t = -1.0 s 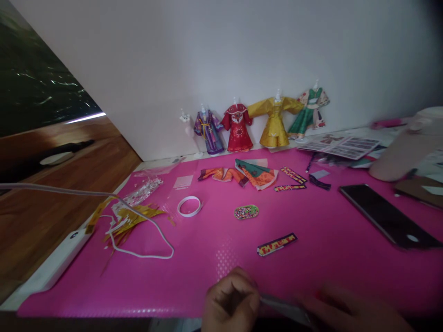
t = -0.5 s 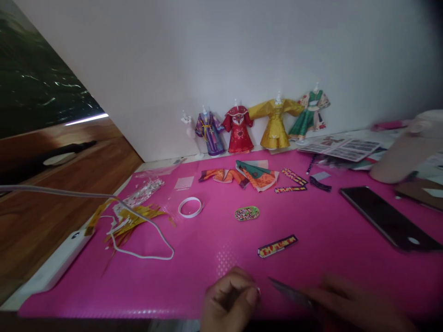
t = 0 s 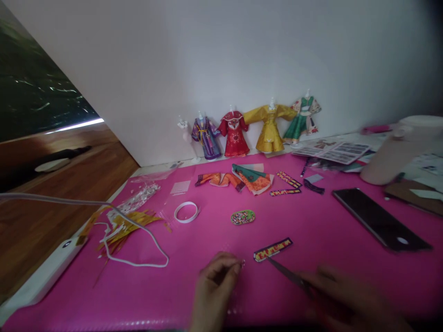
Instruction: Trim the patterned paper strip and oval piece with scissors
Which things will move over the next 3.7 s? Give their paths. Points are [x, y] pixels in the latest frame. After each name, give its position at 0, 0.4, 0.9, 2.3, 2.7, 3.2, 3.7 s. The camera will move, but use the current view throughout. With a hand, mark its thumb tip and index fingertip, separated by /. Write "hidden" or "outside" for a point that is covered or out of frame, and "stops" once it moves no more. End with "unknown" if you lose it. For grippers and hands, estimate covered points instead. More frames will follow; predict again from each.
red-handled scissors: hidden [304, 280] [304, 279] [301, 271] [300, 269] stops
left hand: [239, 263]/[244, 271] [233, 250]/[238, 257] [228, 247]/[234, 251] [220, 244]/[224, 250] [220, 246]/[222, 250] [215, 245]/[219, 248] [218, 247]/[222, 250]

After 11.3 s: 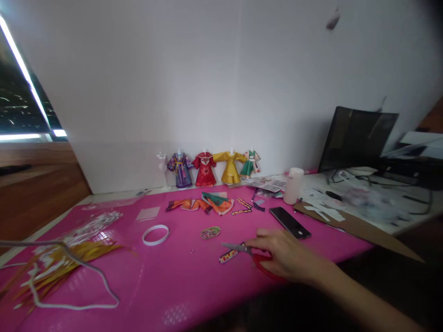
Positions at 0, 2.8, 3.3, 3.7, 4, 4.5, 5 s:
red-handled scissors: [251, 252] [247, 256] [241, 254] [236, 256] [233, 256] [228, 254] [242, 260]
patterned paper strip with dark border: [231, 254] [227, 246] [227, 249] stops
right hand: [261, 258]/[245, 253] [261, 256]/[245, 255] [255, 256]/[240, 252] [252, 257]/[235, 254] [249, 256]/[233, 256] [245, 256]/[230, 252] [254, 263]/[241, 261]

